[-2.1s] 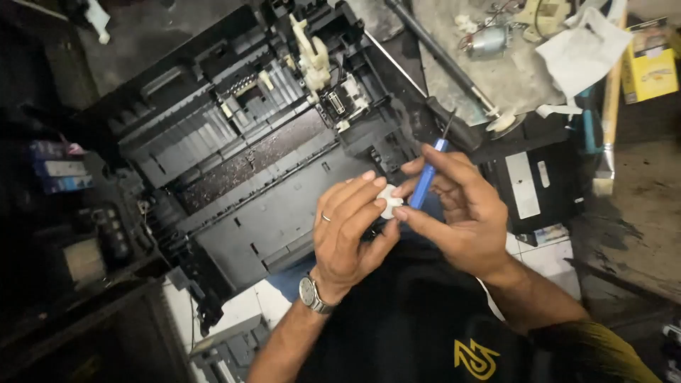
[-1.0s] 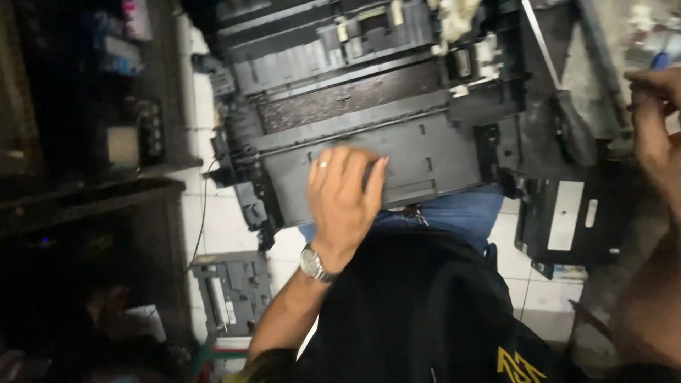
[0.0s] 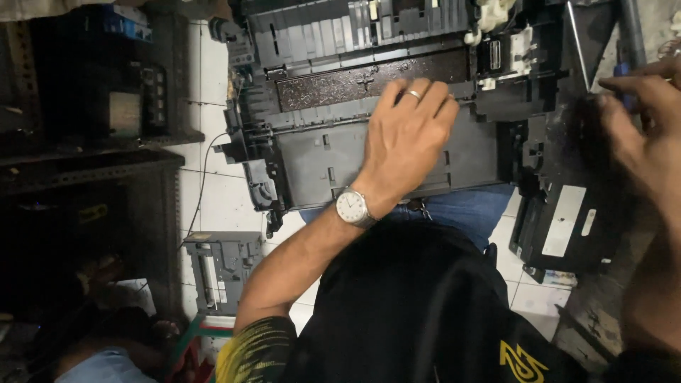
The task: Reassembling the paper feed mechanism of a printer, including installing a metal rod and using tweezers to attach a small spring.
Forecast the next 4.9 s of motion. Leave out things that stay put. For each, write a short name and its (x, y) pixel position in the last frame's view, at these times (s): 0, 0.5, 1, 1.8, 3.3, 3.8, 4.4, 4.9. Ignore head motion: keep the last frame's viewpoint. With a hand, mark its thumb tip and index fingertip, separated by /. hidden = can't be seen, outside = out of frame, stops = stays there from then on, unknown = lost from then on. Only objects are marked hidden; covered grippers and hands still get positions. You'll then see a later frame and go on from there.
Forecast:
small blue screwdriver: (624, 77) (617, 85) (618, 74) (473, 198) (442, 145) (446, 144) (454, 156) hidden
thin black roller rod: (364, 120) (357, 118) (362, 118) (357, 122) (353, 126) (355, 119) (367, 119) (400, 111)
left hand: (447, 109)/(448, 103) (448, 108)/(443, 108) (442, 108)/(440, 106) (438, 109)/(441, 105) (436, 113)/(442, 110) (418, 127)/(422, 106) (439, 139)/(445, 107) (490, 140)/(510, 125)
right hand: (610, 100)/(612, 84) (636, 113)/(645, 98) (625, 93)/(649, 97) (480, 226)/(476, 190) (445, 160)/(429, 153) (443, 162)/(429, 150) (447, 170)/(436, 154) (456, 183)/(469, 162)

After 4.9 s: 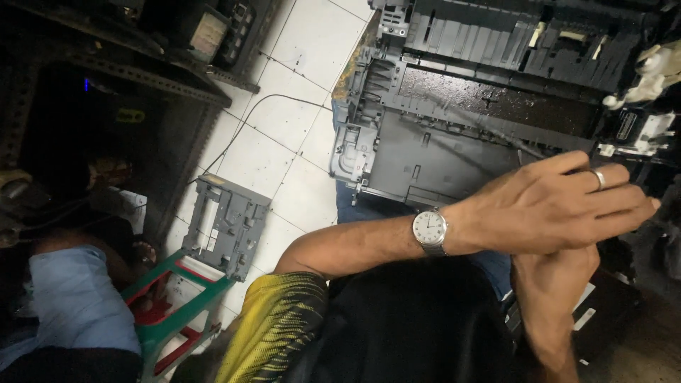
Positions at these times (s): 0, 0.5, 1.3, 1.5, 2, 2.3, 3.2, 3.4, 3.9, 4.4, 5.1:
thin black roller rod: (516, 144) (501, 162) (602, 191) (583, 180) (560, 173) (559, 175) (554, 175) (555, 168) (558, 169) (547, 174) (532, 179)
left hand: (616, 208)/(650, 202) (603, 232)/(647, 233) (460, 150)/(485, 129) (475, 157)/(478, 139) (469, 145)/(477, 132) (465, 149)/(470, 138) (468, 157)/(477, 152) (463, 156)/(469, 146) (463, 149)/(473, 137) (481, 162)/(481, 141) (479, 165)/(480, 148)
right hand: (534, 235)/(556, 220) (636, 255)/(616, 212) outside outside outside outside outside/(671, 224) outside outside (666, 213)/(677, 209) (675, 212)/(650, 224)

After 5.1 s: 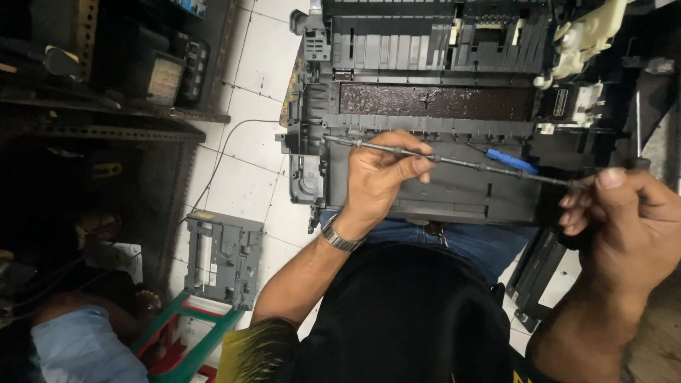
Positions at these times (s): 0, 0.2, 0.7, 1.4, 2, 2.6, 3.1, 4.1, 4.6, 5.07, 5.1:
thin black roller rod: (479, 167) (478, 169) (466, 175) (457, 171) (447, 143) (463, 131) (466, 90) (498, 73) (652, 68) (502, 58) (503, 57)
left hand: (423, 165)/(420, 149) (431, 173)/(429, 149) (445, 182)/(444, 169) (483, 192)/(485, 173) (486, 176)/(490, 163) (527, 196)/(547, 162) (540, 186)/(546, 176) (565, 175)/(584, 181) (566, 197)/(563, 186) (557, 186)/(571, 184) (557, 185)/(574, 183)
right hand: (615, 173)/(596, 188) (625, 171)/(585, 186) (567, 194)/(572, 197) (554, 198)/(560, 189) (559, 193)/(571, 186) (575, 181)/(562, 184) (544, 202)/(562, 194) (548, 210)/(539, 208) (529, 224)/(540, 221) (539, 223)/(531, 214) (541, 223)/(529, 212)

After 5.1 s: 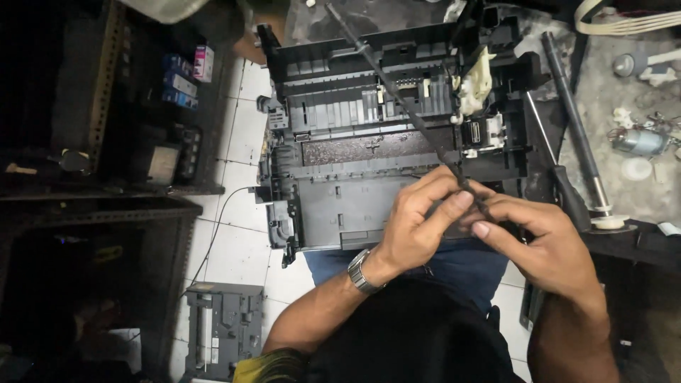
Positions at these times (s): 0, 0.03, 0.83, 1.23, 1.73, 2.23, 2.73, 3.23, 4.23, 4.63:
thin black roller rod: (410, 114) (410, 113) (384, 128) (395, 117) (399, 145) (675, 96) (639, 117) (596, 126) (585, 137) (579, 127)
left hand: (467, 198)/(481, 196) (467, 198)/(483, 194) (458, 193)/(468, 187) (458, 189)/(476, 180) (478, 197)/(478, 193) (428, 233)/(434, 219) (403, 242)/(408, 228) (380, 296)/(391, 289) (297, 304)/(298, 299) (307, 287)/(305, 290)
right hand: (481, 234)/(473, 227) (483, 234)/(471, 226) (482, 222)/(477, 218) (481, 222)/(474, 221) (486, 213)/(476, 209) (673, 222)/(678, 204) (669, 222)/outside (643, 213)/(651, 205) (612, 194)/(628, 186) (633, 193)/(638, 198)

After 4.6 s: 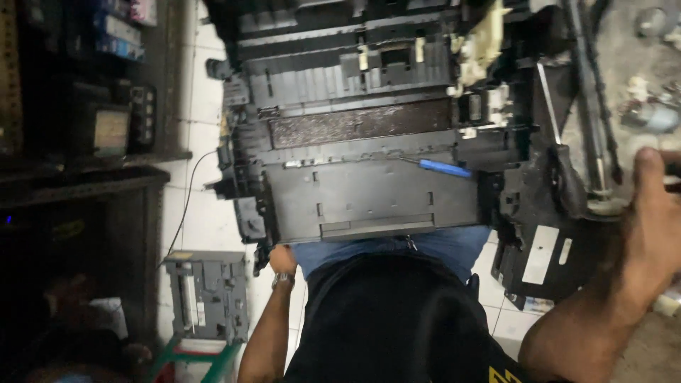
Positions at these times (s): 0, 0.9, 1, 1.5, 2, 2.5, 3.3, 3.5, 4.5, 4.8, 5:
small blue screwdriver: (441, 167) (435, 165) (444, 165) (455, 175) stops
left hand: (290, 247)/(288, 250) (300, 248)/(304, 253) (298, 247)/(301, 253) (294, 250)/(291, 253) (307, 241)/(303, 244) (307, 239)/(302, 242) (304, 243)/(300, 242) (303, 245)/(299, 244) unknown
right hand: (652, 156)/(653, 160) (451, 181)/(464, 165) (453, 185)/(474, 165) (461, 179)/(483, 179) (529, 203)/(556, 236) (545, 105)/(575, 89) (531, 88)/(552, 79) (544, 86)/(558, 74) (543, 137)/(548, 136) (590, 156)/(582, 175) (594, 171)/(615, 163)

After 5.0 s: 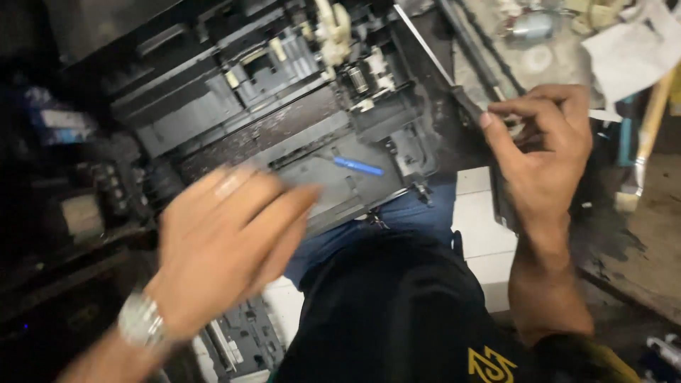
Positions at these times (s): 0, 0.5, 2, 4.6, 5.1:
left hand: (301, 202)/(306, 190) (345, 114)/(345, 108) (370, 94)/(370, 93) (354, 121)/(348, 122) (372, 111)/(379, 92)
right hand: (482, 120)/(496, 107) (407, 112)/(414, 96) (398, 106)/(409, 96) unknown

